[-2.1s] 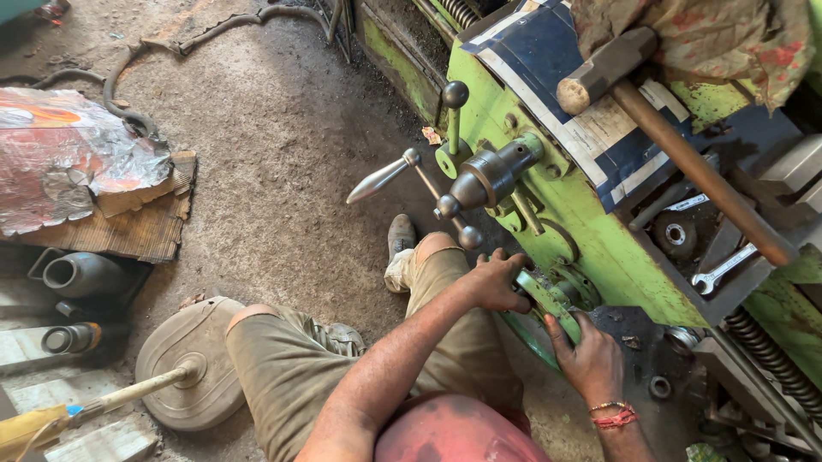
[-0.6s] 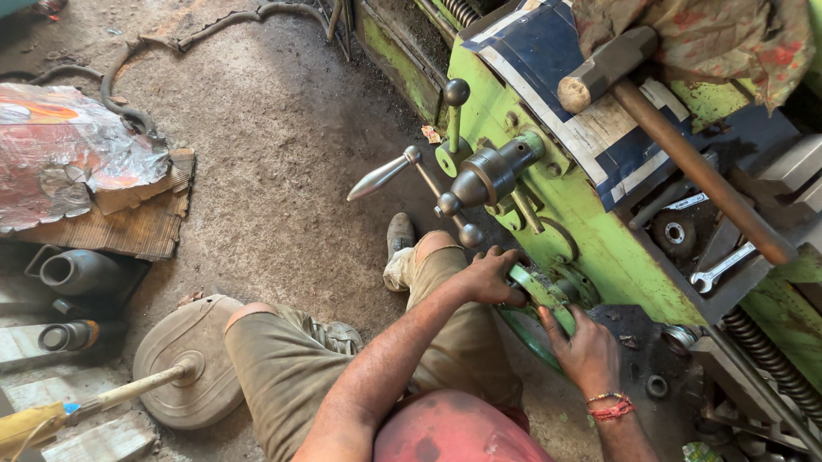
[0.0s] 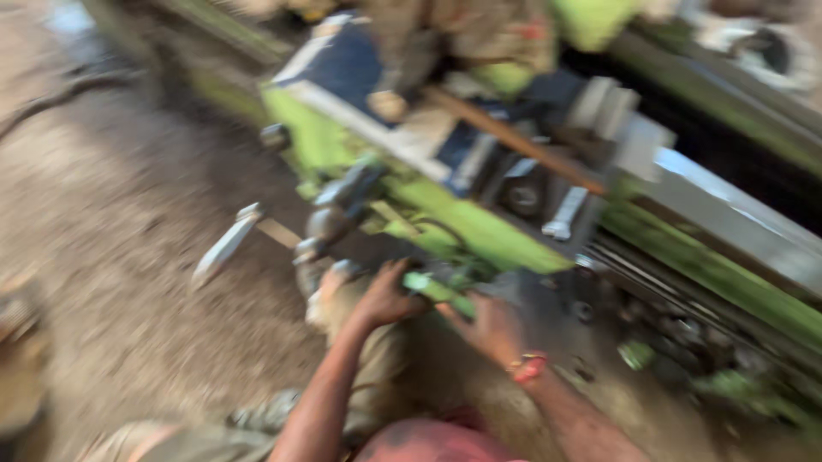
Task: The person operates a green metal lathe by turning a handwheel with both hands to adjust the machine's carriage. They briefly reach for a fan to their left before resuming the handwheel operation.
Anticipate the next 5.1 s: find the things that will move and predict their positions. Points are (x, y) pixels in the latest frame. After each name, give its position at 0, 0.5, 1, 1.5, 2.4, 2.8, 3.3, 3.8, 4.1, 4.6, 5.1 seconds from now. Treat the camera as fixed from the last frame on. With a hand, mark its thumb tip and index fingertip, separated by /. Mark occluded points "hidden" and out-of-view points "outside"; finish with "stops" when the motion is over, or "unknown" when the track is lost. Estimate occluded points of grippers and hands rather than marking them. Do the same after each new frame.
left hand: (425, 304)/(418, 264) (423, 303)/(421, 259) (423, 305)/(420, 263) (426, 298)/(409, 262) (421, 297)/(403, 262) (414, 294)/(401, 268) (413, 293)/(401, 267) (407, 287)/(396, 268) (404, 286)/(394, 272) (403, 288)/(395, 272) (403, 287)/(396, 265)
right hand: (440, 309)/(456, 299) (443, 305)/(466, 304) (445, 307)/(463, 303) (441, 307)/(459, 302) (435, 305)/(454, 301) (433, 302)/(452, 297) (432, 299)/(448, 296) (427, 296)/(446, 293) (430, 299)/(448, 283) (461, 317)/(474, 301) (458, 313)/(471, 303)

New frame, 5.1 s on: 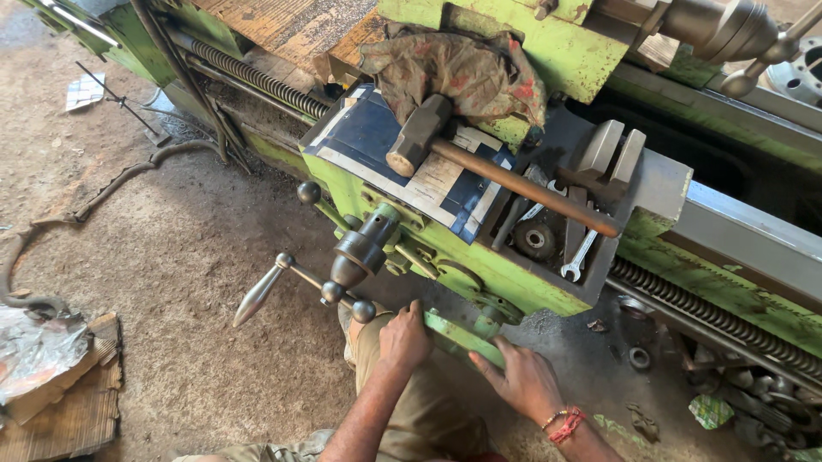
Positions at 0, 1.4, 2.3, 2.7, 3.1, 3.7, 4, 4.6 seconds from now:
left hand: (425, 327)/(418, 305) (442, 328)/(421, 315) (442, 326)/(426, 315) (438, 327)/(425, 315) stops
right hand: (474, 355)/(490, 345) (467, 353)/(486, 337) (457, 355)/(479, 343) (455, 355)/(476, 343) (452, 354)/(474, 346) (448, 352)/(471, 343) (447, 352)/(469, 338) (444, 351)/(467, 337)

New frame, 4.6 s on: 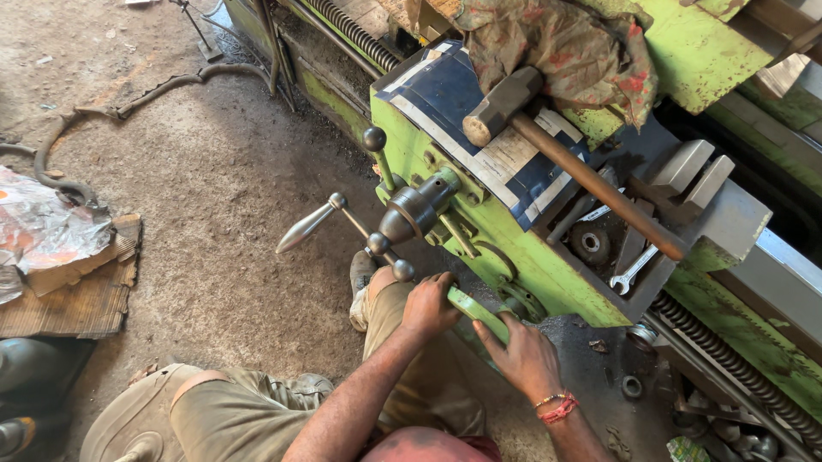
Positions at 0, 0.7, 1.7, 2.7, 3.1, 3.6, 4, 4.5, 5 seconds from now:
green lathe handwheel: (478, 318) (476, 318) (481, 325) (479, 324) (477, 322) (485, 321) (491, 326) (499, 337) (501, 334)
left hand: (464, 302)/(454, 283) (466, 302)/(453, 283) (467, 298)/(450, 284) (465, 297)/(449, 285) (458, 300)/(447, 282) (483, 324)/(487, 304) stops
right hand: (475, 326)/(497, 318) (474, 325)/(491, 315) (499, 344)/(510, 335) (494, 339)/(508, 333) (490, 336)/(506, 327) (487, 333)/(506, 325) (491, 336)/(511, 315) (538, 368)/(546, 347) (538, 371)/(542, 348)

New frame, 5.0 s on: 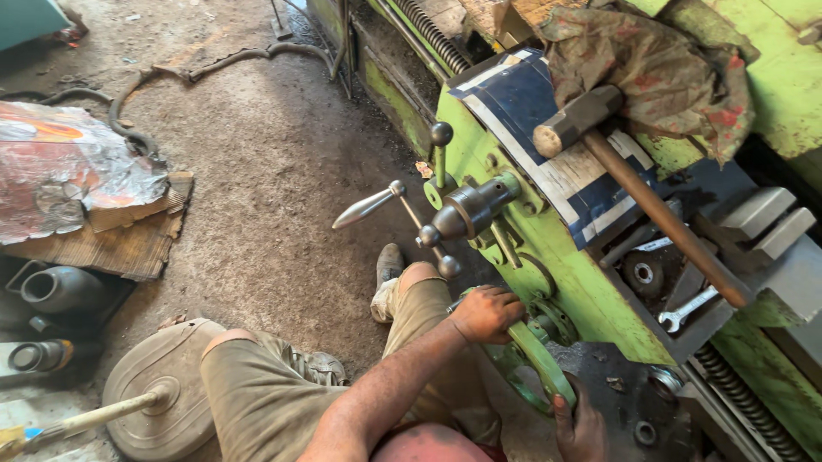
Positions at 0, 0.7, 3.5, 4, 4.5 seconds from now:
green lathe handwheel: (528, 352) (528, 352) (526, 306) stops
yellow pedestal fan: (51, 431) (51, 431) outside outside outside
left hand: (510, 331)/(520, 317) (515, 325)/(514, 309) outside outside outside

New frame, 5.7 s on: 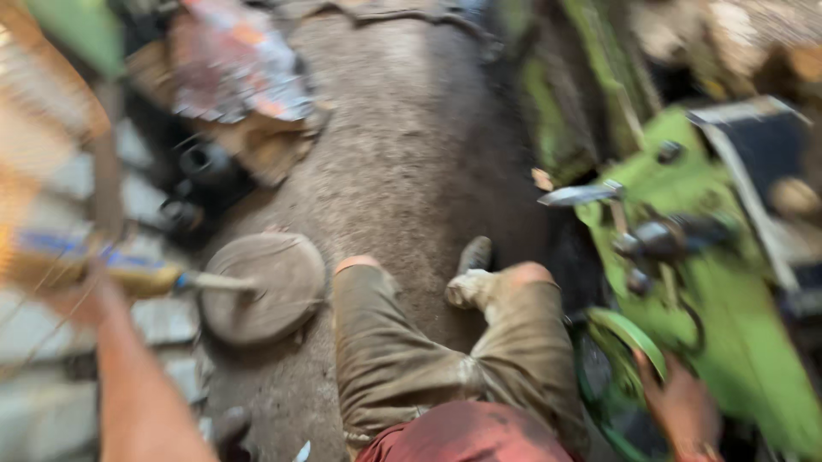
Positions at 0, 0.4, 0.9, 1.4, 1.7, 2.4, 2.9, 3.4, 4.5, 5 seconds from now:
green lathe handwheel: (623, 366) (631, 347) (666, 361) (658, 360) (658, 364) (653, 367) (651, 363) (642, 355) (673, 391) (625, 308)
yellow pedestal fan: (84, 267) (92, 239) stops
left hand: (111, 241)/(38, 252) (375, 206)/(357, 187) (636, 361)/(689, 328) (625, 336)/(634, 327) (637, 335)/(630, 323) (639, 331)/(630, 320) (631, 327)/(622, 317) (610, 319)/(611, 309) (637, 373)/(659, 358) (613, 313)/(624, 296)
right hand: (636, 356)/(657, 355) (625, 334)/(645, 333) (640, 344)/(659, 348) (651, 344)/(673, 334) (672, 384)/(685, 376) (665, 401)/(676, 405) (665, 397)/(675, 396) (674, 398)/(680, 401) (648, 367)/(665, 371) unknown

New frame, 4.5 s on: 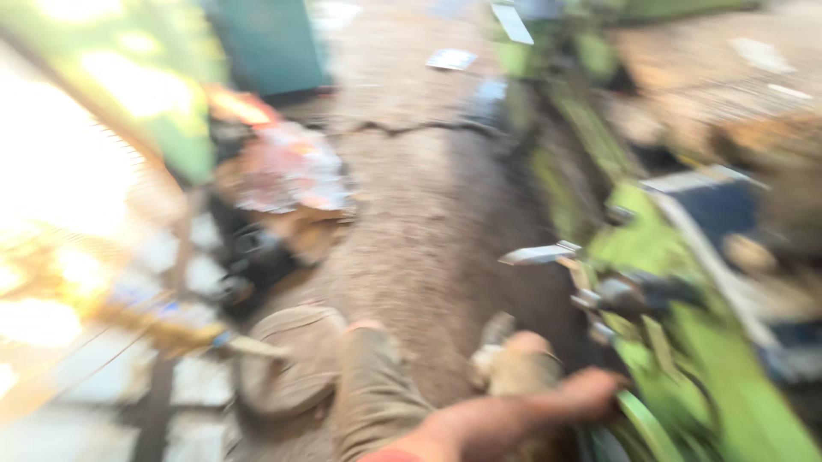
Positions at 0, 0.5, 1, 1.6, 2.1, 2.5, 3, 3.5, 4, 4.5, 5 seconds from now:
green lathe handwheel: (646, 430) (581, 351) (601, 391) (607, 399) (605, 399) (602, 400) (602, 403) (603, 399) (600, 396) (599, 395) (595, 401)
left hand: (618, 418)/(634, 394) (574, 360)/(579, 339) (578, 367)/(579, 354) (577, 367)/(575, 351) (572, 365)/(577, 343) (570, 366)/(576, 343) (571, 368)/(574, 348) (571, 366)/(575, 345) (570, 363)/(570, 350) stops

